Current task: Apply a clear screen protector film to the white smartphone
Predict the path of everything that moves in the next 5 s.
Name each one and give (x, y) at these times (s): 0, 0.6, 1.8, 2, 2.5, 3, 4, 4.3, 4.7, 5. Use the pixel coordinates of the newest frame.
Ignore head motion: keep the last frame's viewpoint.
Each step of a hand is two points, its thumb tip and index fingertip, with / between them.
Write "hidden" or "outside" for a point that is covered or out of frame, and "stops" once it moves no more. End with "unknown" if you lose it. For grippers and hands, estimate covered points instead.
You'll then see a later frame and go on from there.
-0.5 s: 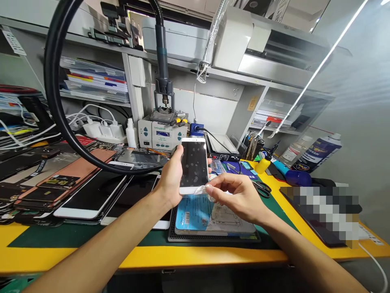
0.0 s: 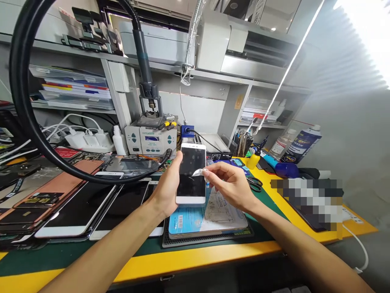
white smartphone: (192, 173) (199, 183) (194, 187) (195, 190) (196, 191) (196, 196) (201, 181) (206, 184) (201, 180) (200, 180)
small white cleaning wipe: (199, 173) (213, 156) (215, 157) (213, 157) (218, 156) (220, 156) (207, 172) (225, 152) (199, 190) (194, 198)
left hand: (185, 152)/(199, 153) (195, 162)/(215, 178) (202, 162)/(215, 177) (204, 164)/(215, 180) (207, 168)/(215, 183) (213, 167)/(212, 189) (201, 163)/(205, 173) (205, 164)/(207, 172) (199, 162)/(201, 169) (199, 163)/(203, 171)
right hand: (204, 173)/(203, 175) (216, 159)/(215, 161) (215, 166)/(214, 161) (216, 165)/(214, 162) (219, 160)/(218, 157) (219, 164)/(215, 159) (207, 181)/(203, 177) (224, 160)/(222, 158) (201, 198)/(196, 197) (196, 208)/(191, 205)

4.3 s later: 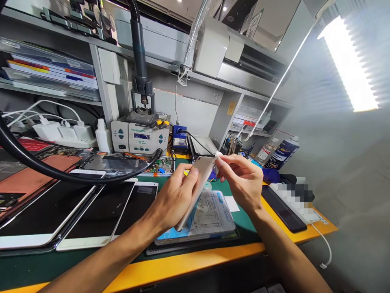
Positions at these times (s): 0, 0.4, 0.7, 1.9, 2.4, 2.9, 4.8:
white smartphone: (197, 187) (192, 183) (192, 182) (184, 179) (186, 179) (195, 191) (191, 185)
small white cleaning wipe: (218, 155) (190, 193) (185, 201) (206, 164) (195, 185) (219, 159) (197, 197)
left hand: (198, 167)/(199, 174) (192, 164)/(192, 171) (191, 165)/(194, 173) (184, 162)/(196, 170) (189, 165)/(189, 180) (198, 172)/(201, 190) (196, 167)/(194, 184)
right hand: (217, 163)/(215, 161) (192, 201)/(188, 200) (187, 212)/(182, 209) (206, 164)/(204, 165) (194, 196)/(190, 193) (220, 156)/(217, 156) (194, 210)/(189, 204)

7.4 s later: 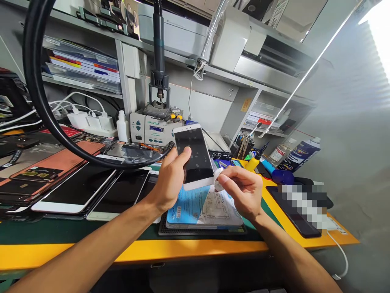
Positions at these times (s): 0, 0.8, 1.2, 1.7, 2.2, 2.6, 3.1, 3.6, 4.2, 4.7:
white smartphone: hidden (211, 181) (212, 188) (217, 206) (216, 218) (214, 207) (213, 201) (211, 194) (209, 185) (206, 180)
small white cleaning wipe: (218, 179) (238, 152) (232, 157) (228, 160) hidden hidden hidden hidden (229, 156) (230, 155)
right hand: (219, 177)/(218, 187) (233, 157)/(236, 152) (234, 158)/(233, 154) (227, 164)/(225, 159) (226, 179)/(226, 178) (228, 168)/(227, 166) (225, 164)/(225, 162) (227, 162)/(226, 159) (231, 158)/(229, 157) (232, 157)/(229, 156)

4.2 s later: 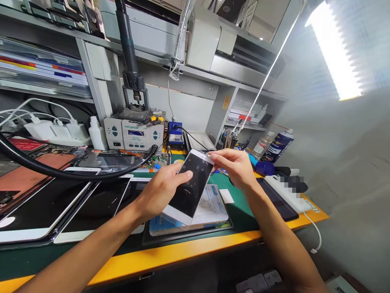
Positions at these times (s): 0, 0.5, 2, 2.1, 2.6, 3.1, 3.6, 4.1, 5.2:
white smartphone: (190, 186) (186, 181) (184, 179) (183, 178) (181, 175) (175, 167) (169, 161) (165, 158) (161, 156)
small white cleaning wipe: (209, 155) (210, 154) (207, 160) (203, 165) (196, 175) (199, 182) (216, 161) (205, 167) (194, 172)
left hand: (199, 171)/(200, 174) (196, 168)/(198, 172) (193, 161)/(197, 164) (190, 162)/(193, 162) (185, 159)/(187, 163) (179, 156)/(173, 157) (170, 151)/(159, 159) (167, 149)/(153, 155) (164, 148)/(154, 152)
right hand: (210, 156)/(209, 156) (211, 155)/(209, 155) (206, 160)/(204, 155) (204, 165)/(201, 161) (199, 182)/(192, 177) (206, 179)/(201, 174) (215, 154)/(213, 153) (208, 161)/(206, 162) (193, 173)/(193, 167)

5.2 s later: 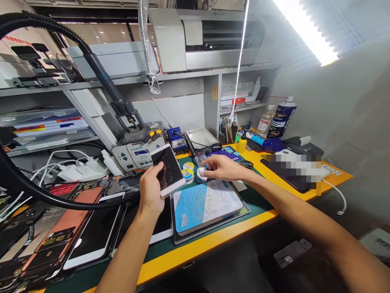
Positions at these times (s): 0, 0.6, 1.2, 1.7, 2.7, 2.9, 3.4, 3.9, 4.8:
white smartphone: (168, 169) (175, 169) (164, 164) (181, 165) (185, 169) (185, 168) (185, 170) (186, 172) (188, 163)
left hand: (167, 163)/(160, 168) (174, 165)/(170, 170) (164, 160)/(160, 167) (181, 164)/(180, 161) (186, 167)/(185, 164) (187, 167)/(185, 164) (186, 166)/(184, 165) (186, 169)/(185, 169) (176, 157)/(193, 160)
right hand: (201, 174)/(200, 167) (203, 171)/(200, 170) (207, 158)/(206, 160) (196, 176)/(200, 180) (195, 187)/(206, 187) (195, 187)/(206, 187) (195, 187)/(204, 185) (196, 188)/(206, 186) (199, 181)/(207, 183)

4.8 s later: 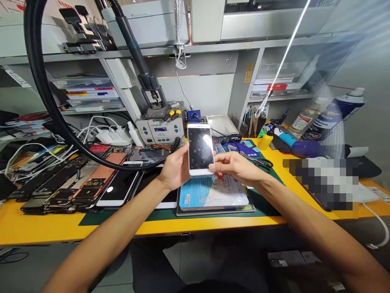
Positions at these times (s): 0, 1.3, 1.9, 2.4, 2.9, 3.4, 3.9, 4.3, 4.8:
white smartphone: (200, 149) (190, 148) (196, 153) stops
left hand: (190, 141)/(207, 146) (186, 147)/(193, 142) (195, 155)/(199, 143) stops
right hand: (208, 168)/(216, 173) (201, 194)/(212, 137) (198, 186)/(218, 135) (198, 184)/(220, 135) (200, 181)/(219, 136) (201, 182)/(219, 136) (202, 180)/(222, 136) (204, 179)/(224, 134) (206, 182)/(221, 134)

